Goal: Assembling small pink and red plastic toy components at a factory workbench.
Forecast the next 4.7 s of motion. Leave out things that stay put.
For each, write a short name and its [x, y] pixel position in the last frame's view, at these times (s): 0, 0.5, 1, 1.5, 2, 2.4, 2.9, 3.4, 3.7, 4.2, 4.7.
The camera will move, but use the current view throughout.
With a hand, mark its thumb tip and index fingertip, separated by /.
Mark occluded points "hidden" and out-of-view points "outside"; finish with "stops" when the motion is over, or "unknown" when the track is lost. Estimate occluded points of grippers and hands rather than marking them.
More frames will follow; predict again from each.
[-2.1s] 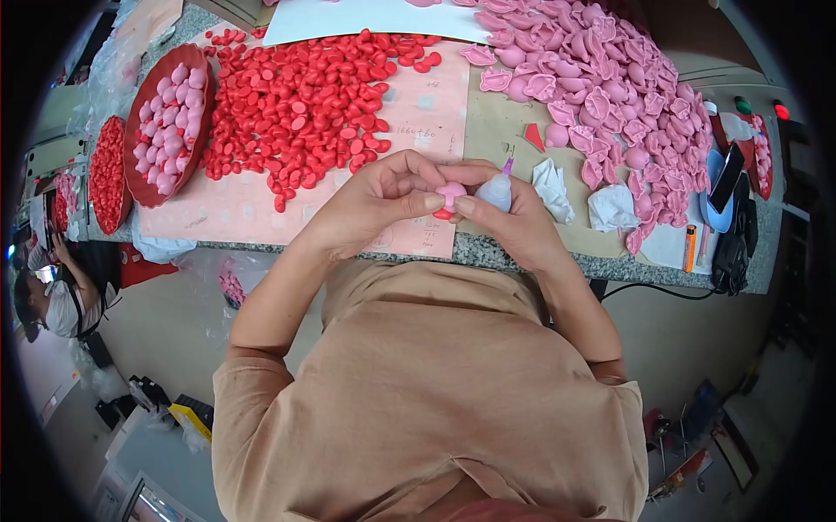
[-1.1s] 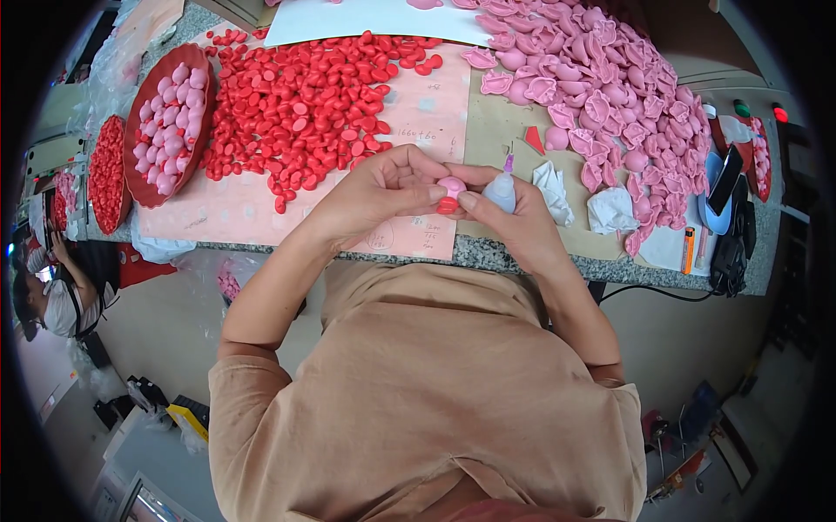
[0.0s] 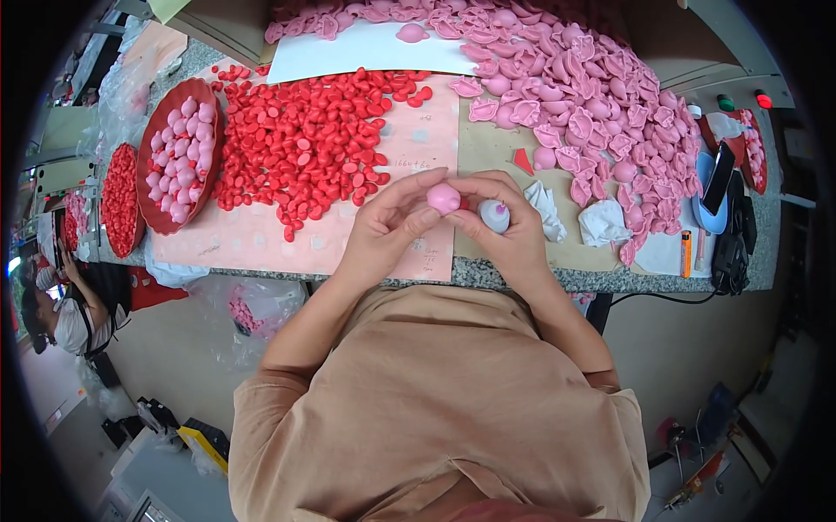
small glue bottle with purple nozzle: [495, 215] [483, 220] [496, 190] [496, 188] [498, 188] [497, 192] [524, 190] [507, 210] [511, 210] [504, 215] [506, 227]
assembled pink toy with red feet: [444, 198] [440, 195] [444, 190] [448, 192] [450, 191] [445, 192] [186, 139] hidden hidden hidden hidden
pink plastic half shell: [411, 33] [411, 33] [411, 33] [411, 33] [411, 33] [411, 33] [411, 33] [411, 33] [423, 21] [244, 13] hidden
left hand: [435, 213]/[437, 175] [422, 199]/[438, 171] [425, 195]/[438, 164] [432, 197]/[444, 167] [438, 198]/[450, 169] [455, 203]/[467, 180] [196, 152]/[211, 145] [398, 39]/[393, 25] [427, 37]/[427, 25] [237, 16]/outside [230, 48]/outside
right hand: [455, 218]/[454, 186] [447, 219]/[449, 182] [462, 192]/[450, 171] [464, 194]/[452, 179] [466, 195]/[454, 181] [464, 197]/[456, 183] [489, 189]/[478, 173] [472, 213]/[462, 185] [476, 209]/[468, 186] [468, 220]/[464, 192] [468, 226]/[464, 194]

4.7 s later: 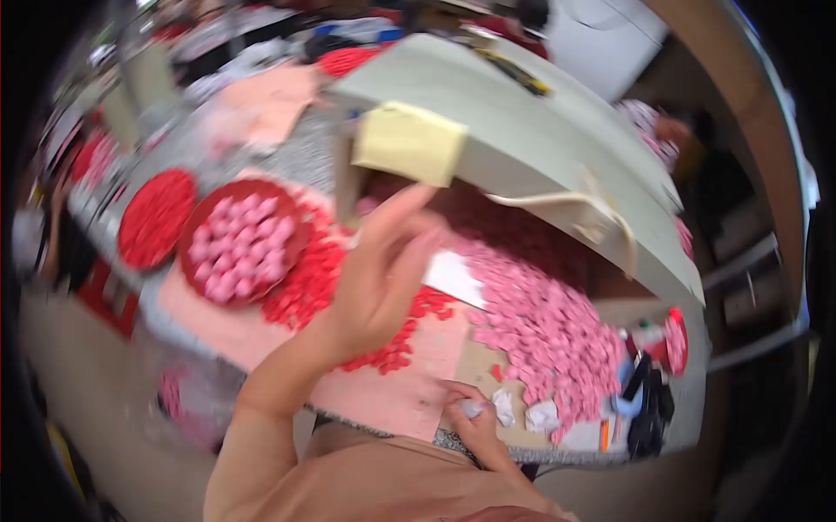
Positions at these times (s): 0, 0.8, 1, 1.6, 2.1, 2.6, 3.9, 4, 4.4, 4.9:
small glue bottle with purple nozzle: [472, 408] [447, 400] [477, 405] [470, 402] [470, 387] [455, 330] [484, 385] [485, 384] [488, 387] [471, 396]
pink plastic half shell: hidden hidden hidden hidden [425, 355] [396, 386] [432, 377] [437, 383] stops
red plastic feet piece: hidden hidden hidden hidden [439, 311] [442, 319] [462, 377] [464, 374] [459, 380] [451, 385]
right hand: [444, 405]/[446, 383] [430, 402]/[433, 379] [445, 404]/[446, 382] [444, 402]/[447, 383] [447, 388]/[458, 372] [442, 330]/[446, 318] [458, 379]/[464, 362] [456, 380]/[462, 360] [461, 384]/[459, 365] [449, 392]/[444, 376]

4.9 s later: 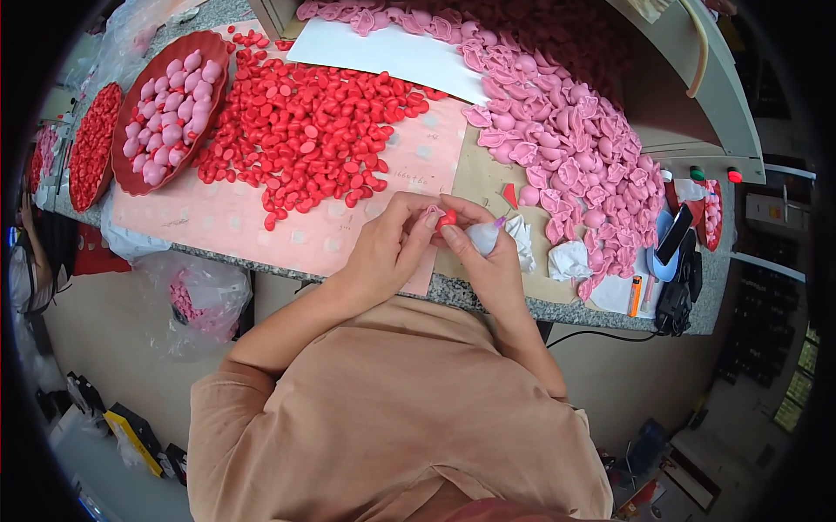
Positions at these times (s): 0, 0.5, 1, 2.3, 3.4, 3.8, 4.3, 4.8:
small glue bottle with purple nozzle: [483, 236] [483, 232] [486, 225] [496, 204] [485, 193] [485, 197] [483, 222] [500, 239]
pink plastic half shell: [434, 215] [443, 218] [447, 209] hidden hidden [446, 194] [415, 172] [419, 204]
red plastic feet piece: [447, 219] [457, 218] [462, 205] hidden hidden [445, 206] [423, 185] [411, 208]
left hand: [432, 222]/[431, 208] [438, 222]/[440, 212] [444, 214]/[449, 203] [446, 194]/[462, 191] [433, 180]/[458, 183] [432, 210]/[443, 172] [397, 175]/[416, 160] [375, 189]/[415, 181]
right hand: [452, 229]/[447, 207] [453, 229]/[441, 216] [455, 220]/[443, 208] [463, 200]/[455, 190] [451, 190]/[444, 181] [466, 190]/[440, 191] [448, 221]/[432, 220] [472, 249]/[479, 227]

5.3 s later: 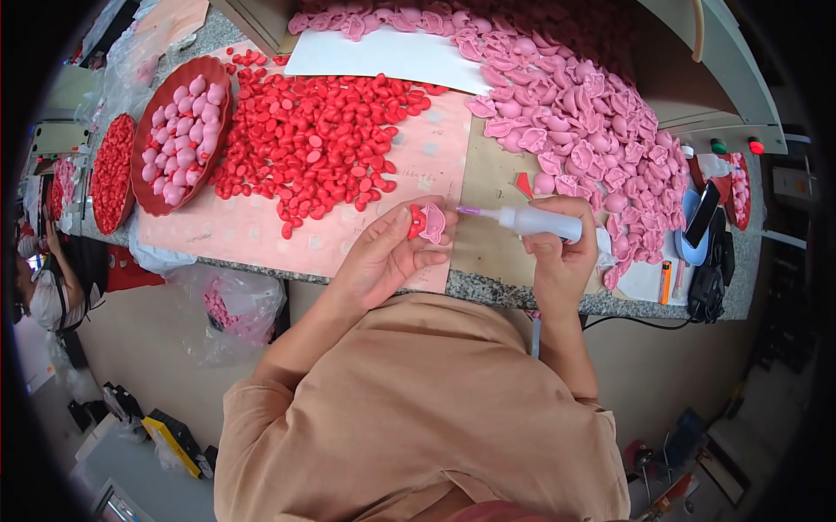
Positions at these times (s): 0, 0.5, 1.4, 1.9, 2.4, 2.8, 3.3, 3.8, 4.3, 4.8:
small glue bottle with purple nozzle: [536, 222] [506, 225] [503, 226] [504, 225] [508, 224] [506, 228] [506, 228] [509, 236] [510, 238] [519, 237]
red plastic feet piece: [415, 222] [419, 219] [421, 222] [424, 222] [423, 222] [423, 222] [425, 223] [424, 226] [432, 227] [433, 226]
left hand: [398, 209]/[437, 200] [403, 207]/[441, 202] [406, 208]/[443, 206] [408, 209]/[445, 206] [409, 208]/[446, 207] [409, 209]/[446, 206] [409, 210]/[445, 203] [408, 214]/[438, 198] [419, 232]/[429, 195] unknown
right hand: [538, 232]/[535, 211] [488, 237]/[515, 212] [481, 238]/[511, 212] [480, 238]/[511, 211] [484, 238]/[514, 211] [481, 240]/[513, 214] [480, 241]/[514, 214] [479, 250]/[515, 219] [480, 254]/[517, 223] [490, 250]/[525, 222]

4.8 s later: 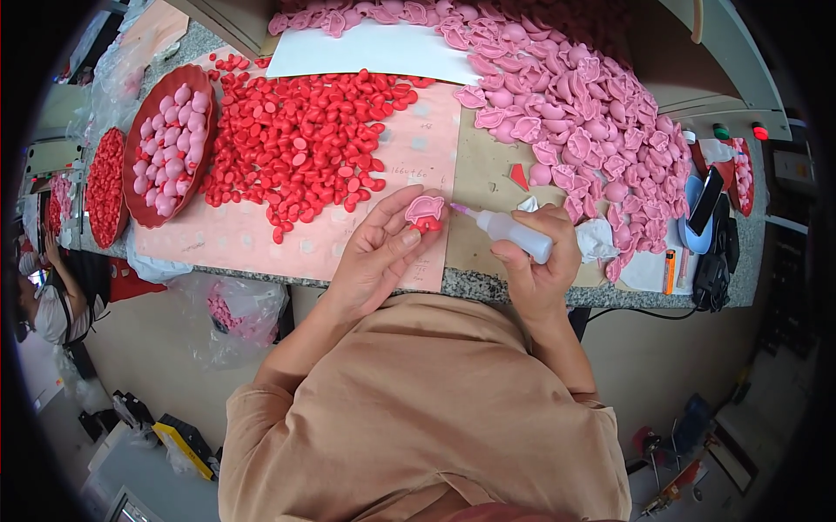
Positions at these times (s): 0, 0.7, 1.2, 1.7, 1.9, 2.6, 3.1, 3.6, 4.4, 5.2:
small glue bottle with purple nozzle: [513, 234] [506, 232] [499, 242] [511, 234] [504, 236] [505, 170] [425, 110] [455, 191] [517, 222] [548, 175]
pink plastic half shell: [425, 207] [422, 205] [420, 203] [422, 202] [421, 203] [417, 212] [415, 213] [391, 215] [440, 220] [420, 220]
red plastic feet piece: [425, 224] [426, 222] [424, 218] [423, 218] [423, 218] [408, 226] [403, 225] [374, 223] [425, 224] [403, 224]
red plastic feet piece: hidden hidden hidden hidden hidden hidden hidden hidden [472, 215] [428, 197]
right hand: [483, 249]/[519, 217] [475, 249]/[513, 216] [467, 257]/[505, 224] [496, 245]/[520, 219] [487, 250]/[512, 221] [497, 177]/[506, 168] [412, 113]/[424, 94] [472, 206]/[462, 176] [480, 225]/[472, 198] [540, 172]/[550, 157]

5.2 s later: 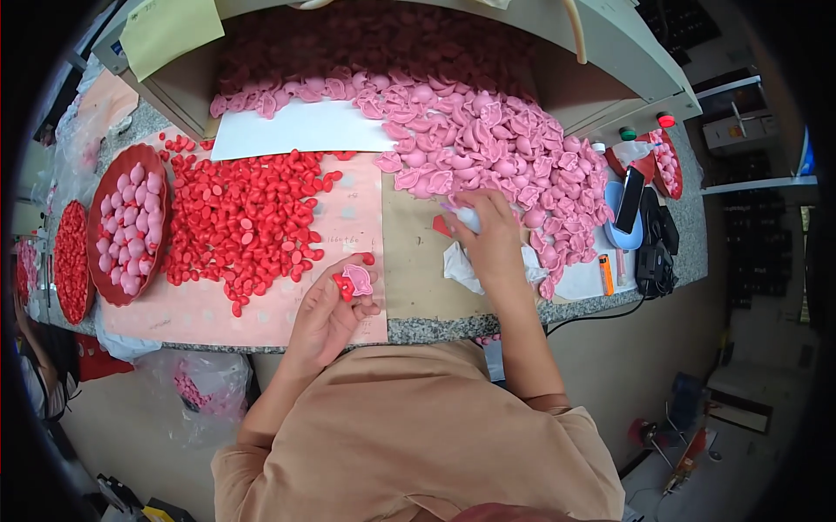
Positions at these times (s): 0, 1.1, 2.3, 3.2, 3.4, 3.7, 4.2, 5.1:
small glue bottle with purple nozzle: [466, 218] [453, 257] [414, 306] [421, 290] [420, 295] [416, 300] [408, 270] [412, 269]
pink plastic half shell: [358, 279] [362, 276] [373, 282] [378, 281] [380, 282] [381, 285] [361, 264] [363, 261]
red plastic feet piece: [344, 286] [347, 282] [365, 284] [362, 291] [361, 291] hidden hidden hidden
pink plastic half shell: hidden [429, 242] [378, 283] [382, 289] [384, 291] [381, 291] [361, 269] [363, 266]
left hand: [328, 278]/[360, 257] [329, 274]/[364, 254] [350, 276]/[373, 258] [375, 300]/[376, 269] [376, 303]/[376, 273] [372, 302]/[372, 279] [338, 284]/[342, 255] [362, 285]/[353, 245]
right hand: [459, 217]/[465, 201] [430, 258]/[433, 232] [385, 296]/[373, 270] [386, 306]/[384, 264] [386, 308]/[386, 271] [380, 308]/[380, 269] [374, 284]/[370, 257] [372, 278]/[369, 248]

